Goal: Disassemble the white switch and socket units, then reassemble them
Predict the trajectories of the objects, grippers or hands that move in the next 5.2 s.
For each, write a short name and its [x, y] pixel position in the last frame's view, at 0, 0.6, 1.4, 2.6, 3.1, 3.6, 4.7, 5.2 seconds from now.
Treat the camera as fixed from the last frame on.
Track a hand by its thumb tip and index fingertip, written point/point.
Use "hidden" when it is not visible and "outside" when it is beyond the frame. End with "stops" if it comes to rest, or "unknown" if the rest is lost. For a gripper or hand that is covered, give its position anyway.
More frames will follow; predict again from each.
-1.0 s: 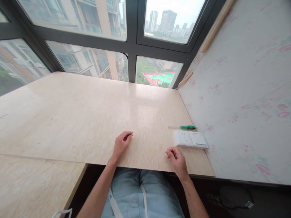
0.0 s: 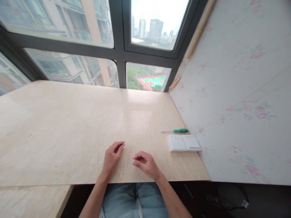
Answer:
white socket unit: [177, 143] [177, 143] [177, 143] [177, 143] [177, 143] [177, 143] [136, 146] [126, 154]
white socket faceplate frame: [178, 142] [178, 142] [178, 142] [178, 142] [178, 142] [178, 142] [140, 145] [129, 153]
left hand: [123, 145]/[125, 143] [122, 146]/[125, 144] [122, 145]/[124, 144] [123, 146]/[125, 144] [123, 146]/[125, 144] [122, 146]/[125, 144] [126, 154]/[124, 138] [129, 161]/[124, 137]
right hand: [131, 162]/[131, 162] [128, 170]/[128, 169] [128, 174]/[127, 171] [128, 169]/[128, 167] [131, 164]/[129, 163] [124, 196]/[122, 174] [134, 152]/[135, 136] [126, 159]/[123, 142]

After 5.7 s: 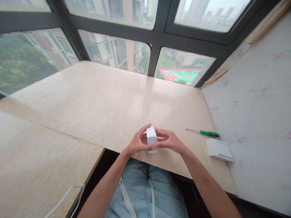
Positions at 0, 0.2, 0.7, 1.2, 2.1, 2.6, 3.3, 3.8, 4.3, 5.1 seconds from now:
left hand: [154, 148]/[152, 124] [155, 149]/[151, 125] [155, 153]/[152, 125] [155, 151]/[153, 128] [154, 152]/[152, 130] [154, 151]/[153, 130] [153, 151]/[153, 130] [155, 152]/[152, 130] [156, 153]/[152, 131] [155, 154]/[150, 129]
right hand: [154, 146]/[151, 129] [154, 147]/[151, 130] [157, 151]/[156, 127] [157, 149]/[154, 127] [157, 148]/[152, 128] [156, 148]/[152, 131] [157, 148]/[153, 132] [158, 150]/[160, 127] [154, 151]/[157, 124] [158, 151]/[155, 130]

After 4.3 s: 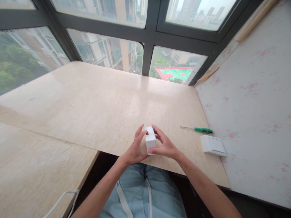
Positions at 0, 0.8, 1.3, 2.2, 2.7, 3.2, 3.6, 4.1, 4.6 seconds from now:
white socket unit: [151, 140] [147, 141] [148, 144] [149, 146] [151, 147] [148, 147] [150, 147] [150, 146] [144, 143]
white socket faceplate frame: [155, 138] [151, 141] [152, 143] [153, 145] [155, 146] [153, 146] [154, 144] [152, 143] [159, 145]
left hand: [151, 153]/[146, 131] [150, 154]/[145, 129] [151, 156]/[146, 131] [154, 160]/[144, 134] [155, 160]/[147, 136] [154, 160]/[146, 135] [155, 159]/[147, 135] [156, 158]/[148, 135] [149, 156]/[139, 134]
right hand: [149, 151]/[152, 124] [153, 151]/[148, 129] [155, 151]/[145, 138] [152, 149]/[148, 131] [153, 152]/[143, 136] [153, 152]/[146, 135] [155, 151]/[144, 138] [154, 150]/[145, 140] [156, 143]/[153, 134]

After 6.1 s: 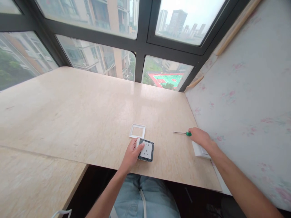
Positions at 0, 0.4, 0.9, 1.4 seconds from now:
green-handled screwdriver: [188, 133] [182, 125] [174, 141] [173, 144]
left hand: [144, 143]/[141, 140] [142, 146]/[139, 142] [138, 150]/[134, 142] [138, 151]/[136, 143]
right hand: [192, 135]/[188, 136] [181, 128]/[179, 123] [179, 142]/[170, 130] [163, 142]/[163, 144]

